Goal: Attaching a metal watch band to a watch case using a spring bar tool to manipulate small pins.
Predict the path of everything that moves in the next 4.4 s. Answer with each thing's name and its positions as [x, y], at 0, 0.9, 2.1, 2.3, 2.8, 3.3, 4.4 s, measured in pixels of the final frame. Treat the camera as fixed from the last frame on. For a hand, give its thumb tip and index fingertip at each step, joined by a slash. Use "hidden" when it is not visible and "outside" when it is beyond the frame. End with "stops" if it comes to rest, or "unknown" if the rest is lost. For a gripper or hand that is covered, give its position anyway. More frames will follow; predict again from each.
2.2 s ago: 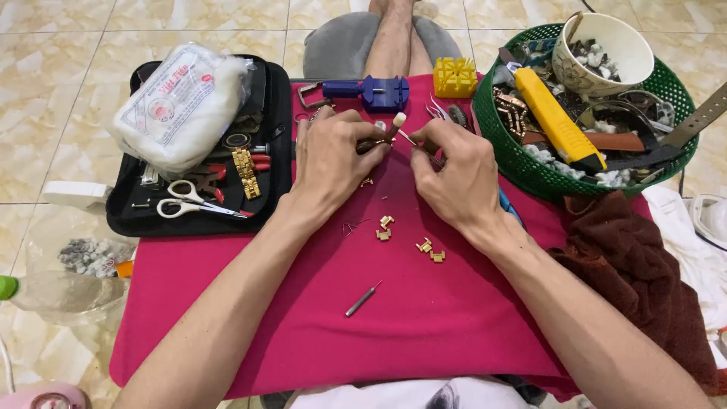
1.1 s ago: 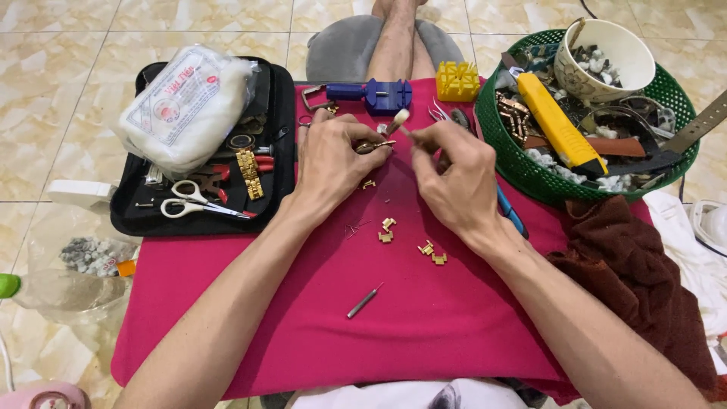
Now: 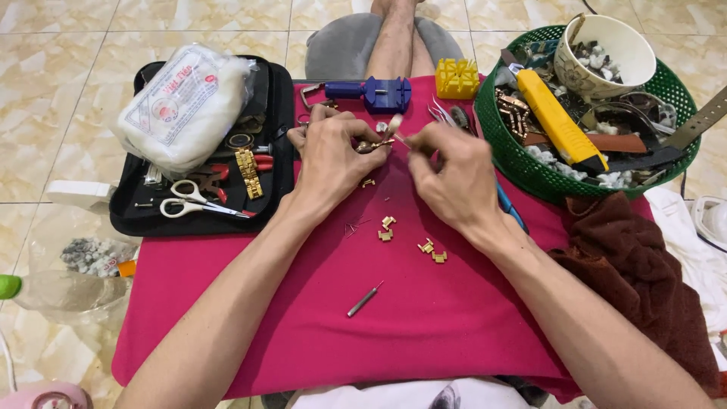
gold wristwatch: [368, 145] [369, 144] [373, 149] [374, 149] [374, 149] [368, 137] [374, 130]
small white-tipped hammer: [401, 137] [408, 124] [407, 138] [407, 138] [407, 139] [400, 130] [400, 130]
left hand: [386, 149]/[380, 144] [388, 150]/[382, 145] [394, 152]/[396, 146] [390, 151]/[396, 146] [393, 149]/[398, 145] [369, 107]/[373, 88] [397, 129]/[387, 117]
right hand: [418, 148]/[409, 144] [423, 141]/[416, 133] [417, 149]/[417, 142] [417, 149]/[417, 142] [414, 151]/[416, 143] [387, 152]/[387, 146] [397, 141]/[406, 154]

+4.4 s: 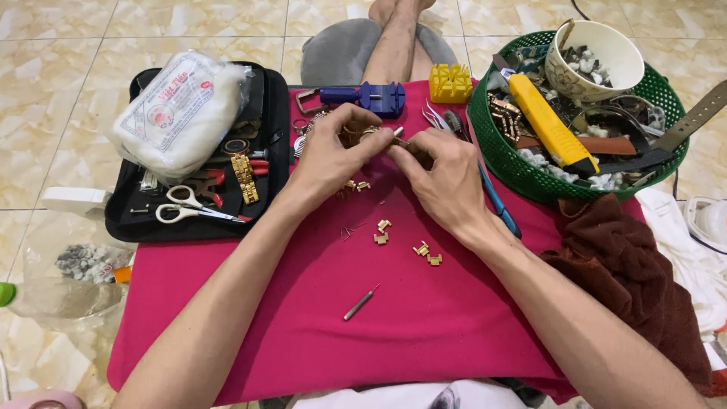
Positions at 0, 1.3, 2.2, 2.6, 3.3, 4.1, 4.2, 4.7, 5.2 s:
gold wristwatch: [369, 135] [365, 133] [361, 137] [358, 129] [359, 152] [360, 147] [360, 148] [365, 146] [363, 158]
gold band link: [384, 225] [384, 225] [384, 225] [380, 226] [390, 153] [404, 141] [400, 140] stops
left hand: [392, 134]/[382, 122] [386, 135]/[389, 126] [371, 114]/[377, 119] [369, 125]/[376, 129] [374, 126]/[387, 126] [384, 155]/[391, 141] [386, 157]/[393, 141] [386, 153]/[396, 139] [367, 105]/[395, 130]
right hand: [392, 146]/[401, 159] [414, 152]/[401, 136] [394, 179]/[382, 180] [387, 225]/[378, 223] [391, 163]/[388, 147] [411, 143]/[402, 131] stops

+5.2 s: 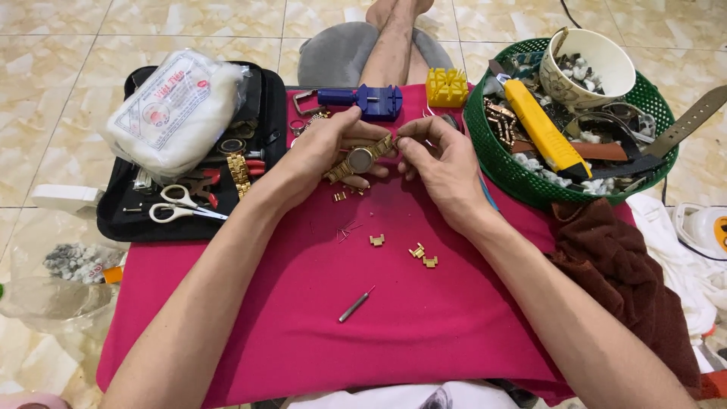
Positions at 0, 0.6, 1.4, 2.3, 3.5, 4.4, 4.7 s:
gold wristwatch: [360, 160] [357, 152] [352, 147] [356, 146] [358, 146] [364, 152] [366, 156]
left hand: [364, 108]/[392, 133] [384, 160]/[390, 148] [383, 151]/[386, 146] [383, 139]/[382, 134] [384, 140]/[382, 137] [385, 153]/[388, 146] [389, 155]/[390, 151]
right hand: [405, 144]/[400, 135] [401, 144]/[397, 134] [403, 147]/[397, 142] [352, 222]/[349, 213] [407, 144]/[396, 132] [403, 147]/[396, 139] [407, 144]/[400, 137]

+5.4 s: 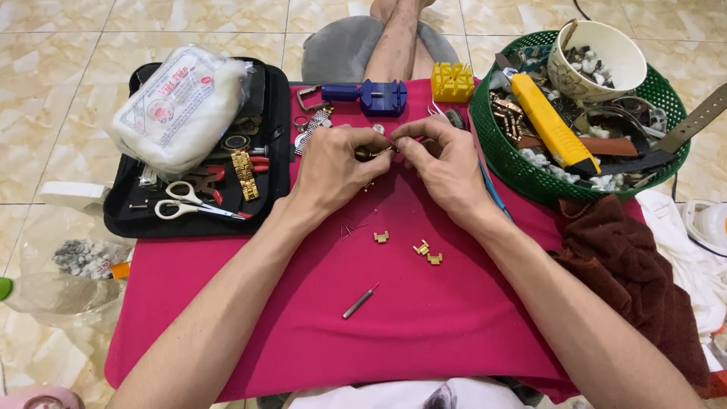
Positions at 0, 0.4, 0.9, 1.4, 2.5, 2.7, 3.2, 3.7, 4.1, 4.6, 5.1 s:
small white-tipped hammer: hidden hidden hidden [417, 129] [404, 138] [404, 138] [399, 142] [404, 139] [411, 132] [407, 135] [401, 137]
left hand: [394, 152]/[390, 149] [394, 153]/[390, 150] [393, 150]/[391, 145] [395, 151]/[392, 150] [383, 152]/[386, 146] [385, 152]/[385, 146] [383, 153]/[383, 150] [379, 149]/[383, 144] [377, 147]/[383, 138] [380, 142]/[383, 139] [383, 147]/[382, 144]
right hand: [404, 142]/[394, 134] [400, 144]/[390, 135] [404, 147]/[388, 136] [415, 149]/[410, 140] [416, 140]/[416, 148] [414, 140]/[415, 148] [411, 143]/[412, 152] [416, 140]/[417, 150] [422, 137]/[424, 143] [418, 139]/[418, 145] [415, 139]/[413, 148]

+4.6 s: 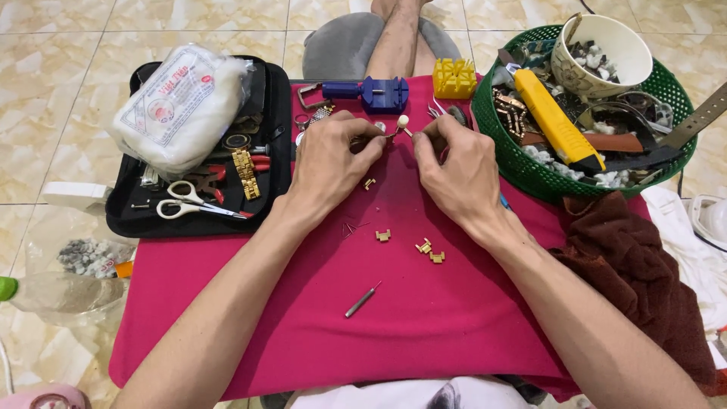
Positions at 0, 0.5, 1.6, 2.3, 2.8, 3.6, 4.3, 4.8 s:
gold wristwatch: [363, 140] [367, 143] [369, 148] [369, 150] [369, 150] [372, 150] [360, 142] [379, 136]
left hand: [382, 138]/[384, 136] [384, 144]/[384, 141] [386, 150]/[382, 145] [387, 152]/[381, 147] [385, 152]/[381, 147] [388, 150]/[385, 132] [363, 99]/[365, 94] [374, 120]/[364, 108]
right hand: [420, 135]/[420, 141] [416, 135]/[415, 145] [416, 132]/[412, 140] [416, 137]/[415, 148] [415, 142]/[416, 151] [424, 131]/[430, 135] [385, 154]/[386, 139] [412, 137]/[399, 131]

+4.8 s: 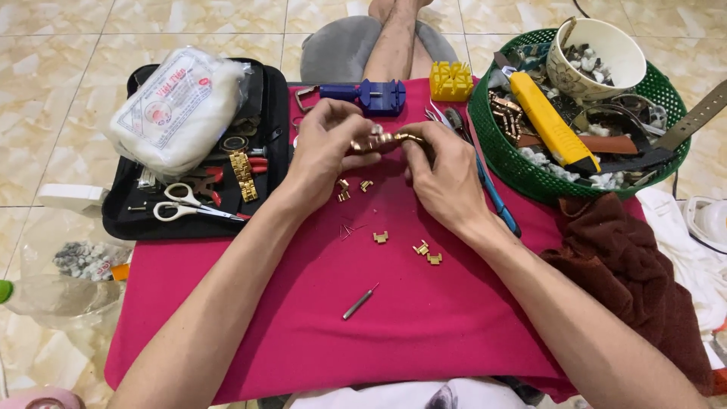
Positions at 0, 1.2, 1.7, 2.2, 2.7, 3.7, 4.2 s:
gold wristwatch: [377, 140] [346, 121] [347, 127] [343, 135] [356, 143] [363, 144] [361, 147]
gold clasp piece: [366, 185] [377, 192] stops
small gold end link: [342, 184] [342, 184] [361, 190] [397, 138] [398, 136] [394, 139] [396, 144]
left hand: [372, 123]/[361, 112] [370, 122]/[370, 113] [374, 122]/[379, 119] [367, 140]/[373, 127] [382, 146]/[390, 129] [392, 146]/[394, 138] [390, 148]/[393, 142]
right hand: [409, 140]/[397, 135] [381, 193]/[365, 194] [363, 196]/[357, 183] [399, 143]/[387, 132] [406, 138]/[401, 125] [403, 147]/[394, 133] [403, 150]/[391, 137]

